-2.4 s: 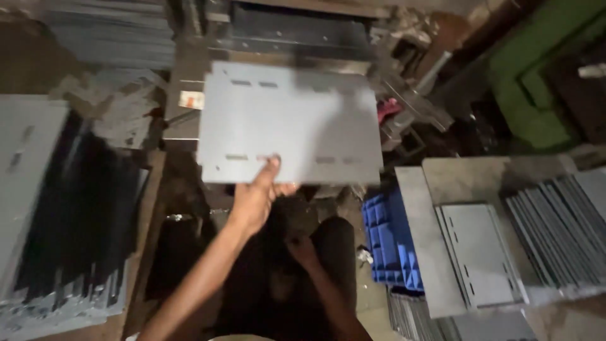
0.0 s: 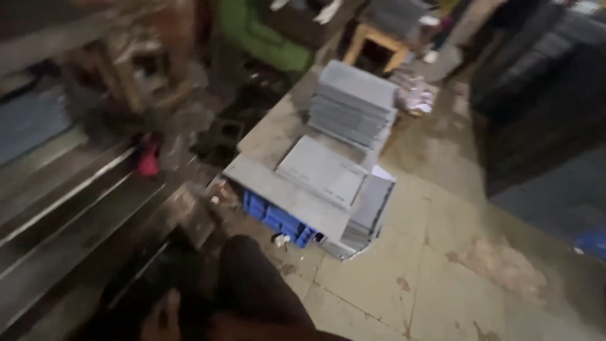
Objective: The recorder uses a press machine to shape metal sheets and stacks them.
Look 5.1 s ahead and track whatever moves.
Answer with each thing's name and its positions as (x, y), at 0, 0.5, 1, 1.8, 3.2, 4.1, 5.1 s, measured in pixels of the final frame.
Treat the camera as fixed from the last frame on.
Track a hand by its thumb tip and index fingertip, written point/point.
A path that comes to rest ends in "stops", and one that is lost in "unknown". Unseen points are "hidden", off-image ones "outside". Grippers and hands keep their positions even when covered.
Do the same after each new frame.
gray slotted metal sheet: (28, 128) (28, 128) (28, 128) outside (324, 172) stops
left hand: (169, 294)/(169, 297) (182, 323)/(194, 317) (192, 337)/(202, 336) (183, 323)/(191, 322) (185, 331)/(187, 324) outside unknown
right hand: outside/(169, 340) (200, 318)/(202, 315) (192, 316)/(194, 319) outside (250, 236)/(255, 221) (194, 315)/(209, 313) (192, 326)/(195, 321)

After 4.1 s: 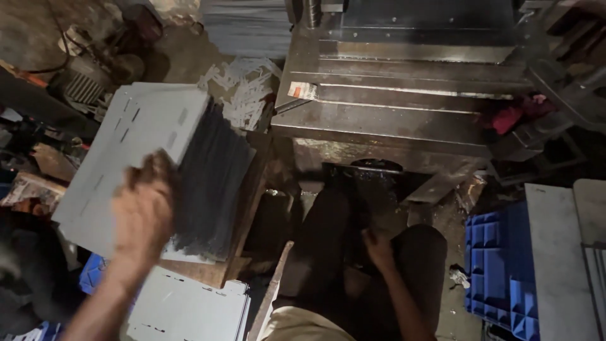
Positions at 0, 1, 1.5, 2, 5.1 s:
gray slotted metal sheet: (133, 166) (127, 165) (265, 138) (413, 65) hidden
left hand: (154, 191)/(154, 153) (138, 185)/(129, 161) (233, 169)/(230, 166) (408, 81)/(409, 88) (374, 254)/(376, 258)
right hand: (365, 231)/(369, 242) (359, 235)/(361, 234) (358, 237)/(362, 232) (359, 239)/(361, 235) (377, 248)/(371, 249)

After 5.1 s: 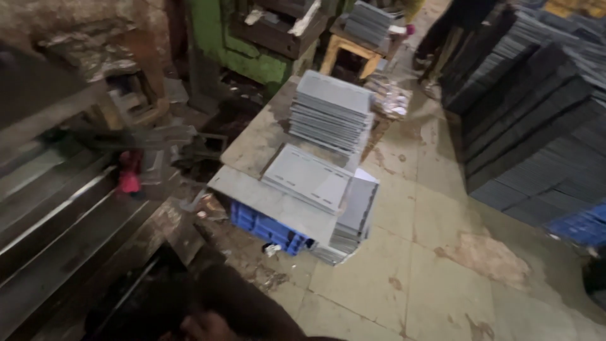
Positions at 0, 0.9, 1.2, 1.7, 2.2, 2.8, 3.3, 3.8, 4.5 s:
gray slotted metal sheet: hidden outside (81, 288) (311, 166) (308, 172) stops
left hand: (203, 332)/(209, 331) (168, 334)/(173, 327) (172, 337)/(176, 329) (177, 336)/(178, 326) (176, 334)/(178, 329) unknown
right hand: (189, 333)/(189, 339) outside (141, 291)/(96, 289) (314, 178)/(307, 168) (249, 214)/(255, 202) (177, 333)/(190, 323) (178, 336)/(175, 326) outside/(182, 332) outside/(176, 335)

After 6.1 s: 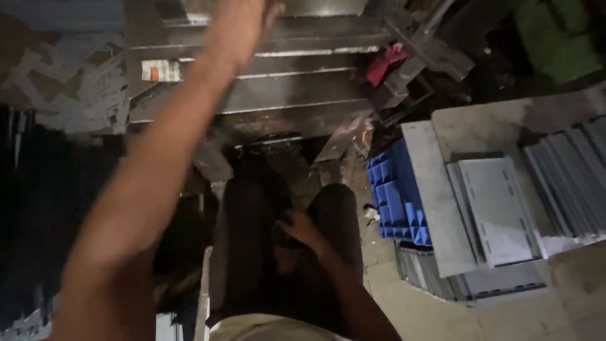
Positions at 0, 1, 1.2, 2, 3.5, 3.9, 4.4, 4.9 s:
gray slotted metal sheet: (272, 3) (272, 3) (269, 2) outside (510, 212) hidden hidden hidden
right hand: (280, 221)/(284, 215) (301, 208)/(302, 202) (297, 189)/(298, 183) (276, 54)/(270, 13) (467, 214)/(484, 200) (298, 205)/(304, 186) (285, 210)/(292, 203) (284, 210)/(294, 210)

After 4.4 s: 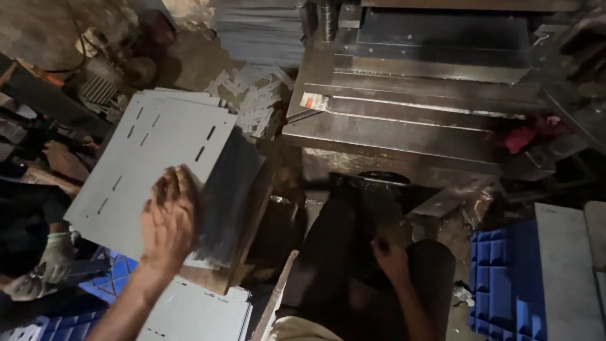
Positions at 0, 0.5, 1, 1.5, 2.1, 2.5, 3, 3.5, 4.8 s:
gray slotted metal sheet: (151, 175) (152, 173) (159, 188) (276, 154) (423, 110) (437, 83) (444, 82) hidden (436, 41)
left hand: (192, 194)/(175, 165) (178, 172)/(160, 153) (229, 212)/(188, 167) unknown
right hand: (372, 242)/(380, 238) (371, 242)/(380, 246) (375, 243)/(379, 241) (368, 244)/(373, 240) (373, 251)/(378, 244) (372, 253)/(378, 245) (379, 244)/(378, 246) (381, 245)/(380, 246) (405, 257)/(394, 256)

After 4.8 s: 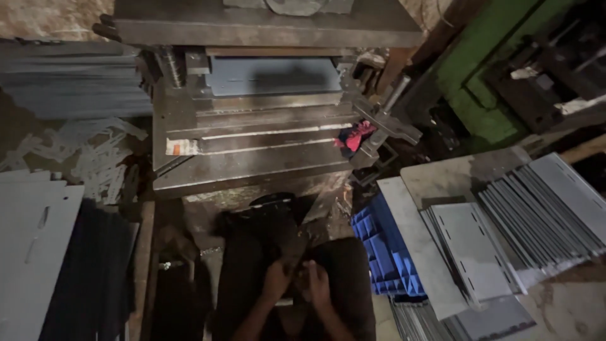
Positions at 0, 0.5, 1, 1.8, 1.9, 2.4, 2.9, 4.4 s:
gray slotted metal sheet: (273, 76) (273, 76) (273, 76) (402, 226) (441, 233) (481, 242) (475, 244) hidden
gray slotted metal sheet: (31, 258) (31, 258) (31, 258) hidden hidden hidden hidden outside
left hand: (293, 265)/(292, 259) (291, 266)/(290, 260) (292, 265)/(292, 262) (288, 271)/(283, 266) (288, 270)/(283, 265) (289, 269)/(287, 263) (286, 271)/(282, 264) outside
right hand: (312, 262)/(303, 266) (304, 251)/(296, 254) (267, 111)/(280, 87) (413, 266)/(410, 252) (446, 260)/(442, 246) (467, 245)/(473, 239) (449, 250)/(462, 240) (299, 250)/(304, 240)

